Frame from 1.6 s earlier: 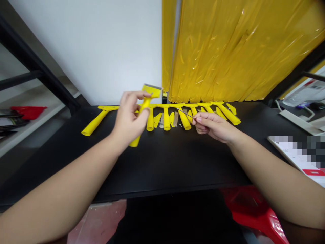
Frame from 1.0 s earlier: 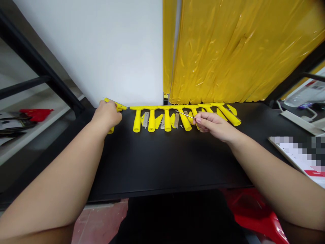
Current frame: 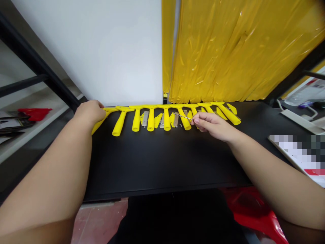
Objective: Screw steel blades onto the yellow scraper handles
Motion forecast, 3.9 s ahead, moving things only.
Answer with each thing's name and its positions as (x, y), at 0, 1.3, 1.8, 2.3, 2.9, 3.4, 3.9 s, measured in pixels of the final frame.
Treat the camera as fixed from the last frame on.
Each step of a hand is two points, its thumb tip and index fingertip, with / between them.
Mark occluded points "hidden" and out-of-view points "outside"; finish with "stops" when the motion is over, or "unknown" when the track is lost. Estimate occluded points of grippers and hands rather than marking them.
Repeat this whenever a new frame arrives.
yellow scraper with fitted blade: (120, 121) (120, 121) (120, 121) (120, 121) (109, 120) (107, 113) (109, 119)
yellow scraper with fitted blade: (99, 121) hidden hidden (97, 123) (98, 118) (99, 113) hidden

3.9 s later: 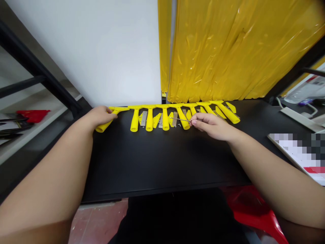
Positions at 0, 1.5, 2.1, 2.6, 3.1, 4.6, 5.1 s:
yellow scraper with fitted blade: (108, 120) hidden (114, 121) stops
yellow scraper handle: (135, 119) (126, 119) (163, 130) (171, 148) stops
thin screwdriver with red handle: (190, 121) (190, 120) (197, 111) (209, 138) hidden hidden hidden
left hand: (117, 117)/(112, 116) (131, 117)/(125, 113) (150, 135)/(153, 130) (161, 135)/(159, 136) (145, 118)/(146, 114) (145, 129)/(147, 123) (149, 127)/(151, 123)
right hand: (190, 122)/(193, 128) (190, 121)/(194, 127) (195, 117)/(196, 117) (214, 141)/(212, 140) (196, 141)/(192, 137) (185, 151)/(174, 149) (186, 151)/(175, 149)

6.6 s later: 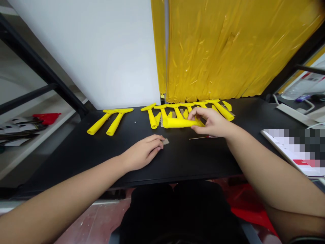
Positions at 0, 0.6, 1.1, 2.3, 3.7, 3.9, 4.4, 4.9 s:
yellow scraper handle: (186, 123) (189, 114) (190, 114) (206, 114) (152, 136) (152, 136) (151, 137) (152, 143)
steel blade: (165, 142) (175, 140) (175, 140) (175, 140) (174, 140) (177, 139) (180, 136) (190, 128)
left hand: (159, 149)/(163, 151) (151, 116)/(155, 116) (134, 125)/(135, 123) (163, 122)/(158, 134) (161, 123)/(160, 125) (162, 123)/(160, 127) (162, 124)/(160, 127) (167, 132)/(163, 136)
right hand: (193, 128)/(191, 122) (194, 122)/(193, 115) (195, 122)/(194, 114) (190, 126)/(200, 118) (181, 141)/(176, 140) (184, 140)/(178, 138) (187, 138)/(182, 137) (188, 123)/(188, 114)

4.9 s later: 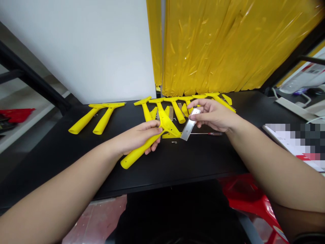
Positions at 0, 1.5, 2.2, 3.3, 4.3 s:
yellow scraper handle: (147, 143) (150, 150) stops
steel blade: (190, 125) (181, 131) (184, 121) (176, 125) (178, 129)
left hand: (165, 130)/(160, 134) (172, 135)/(164, 140) (173, 139)/(167, 144) (172, 135)/(166, 138) (173, 138)/(168, 142)
right hand: (189, 119)/(188, 109) (177, 132)/(174, 123) (184, 123)/(180, 124) (180, 130)/(176, 129) (177, 135)/(180, 124)

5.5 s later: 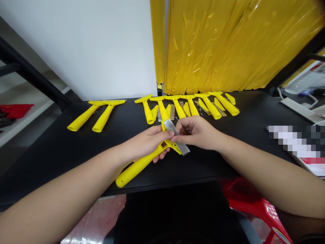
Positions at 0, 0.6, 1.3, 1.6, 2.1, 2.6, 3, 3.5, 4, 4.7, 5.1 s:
yellow scraper handle: (146, 159) (145, 158) (136, 146) (137, 145) (137, 145) (137, 145) (139, 147) (143, 153) (144, 156) stops
steel blade: (177, 137) (175, 135) (159, 119) (159, 118) (159, 118) (159, 117) (162, 121) (170, 130) (168, 128) (177, 135) (177, 133)
yellow clamp plate: (176, 134) (176, 134) (176, 134) (176, 134) (176, 132) (186, 120) (187, 115) (175, 126) (174, 129) (172, 132) (172, 134)
left hand: (178, 132)/(173, 141) (177, 131)/(174, 144) (157, 118)/(159, 128) (156, 118)/(158, 124) (156, 117)/(159, 124) (157, 118)/(159, 124) (161, 121)/(162, 130) (168, 126)/(169, 133) (169, 129)/(170, 137) (173, 134)/(173, 138) (167, 133)/(171, 139)
right hand: (170, 146)/(179, 139) (171, 143)/(178, 140) (200, 133)/(199, 135) (184, 134)/(180, 130) (182, 134)/(183, 130) (185, 122)/(187, 116) (192, 111)/(195, 113) (176, 128)/(180, 119) (172, 137)/(178, 127) (172, 137)/(173, 126) (171, 137)/(172, 130)

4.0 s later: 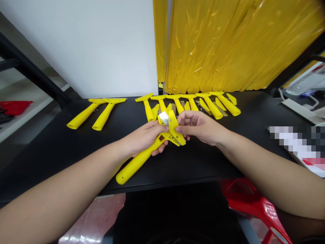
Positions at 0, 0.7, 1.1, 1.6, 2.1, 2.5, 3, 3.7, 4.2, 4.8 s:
yellow scraper handle: (145, 155) (146, 156) (146, 156) (147, 156) (138, 146) (139, 146) (142, 147) (150, 155) (148, 154) (147, 154)
steel blade: (170, 127) (178, 134) (178, 132) (178, 132) (163, 117) (164, 118) (167, 118) (169, 118) stops
yellow clamp plate: (176, 128) (174, 131) (173, 133) (174, 134) (160, 121) (161, 122) (164, 122) (167, 124) stops
left hand: (170, 128)/(171, 136) (174, 133)/(174, 137) (168, 132)/(172, 138) (176, 137)/(174, 140) (162, 125)/(160, 128) (163, 124)/(163, 124) (166, 126)/(166, 127) (174, 128)/(171, 130) (172, 129)/(174, 130) (167, 128)/(172, 130)
right hand: (174, 136)/(179, 126) (173, 136)/(174, 125) (172, 136)/(174, 129) (173, 136)/(176, 125) (185, 128)/(183, 128) (182, 136)/(178, 138) (181, 137)/(182, 138) (172, 135)/(178, 130) (174, 134)/(179, 124) (173, 134)/(174, 120)

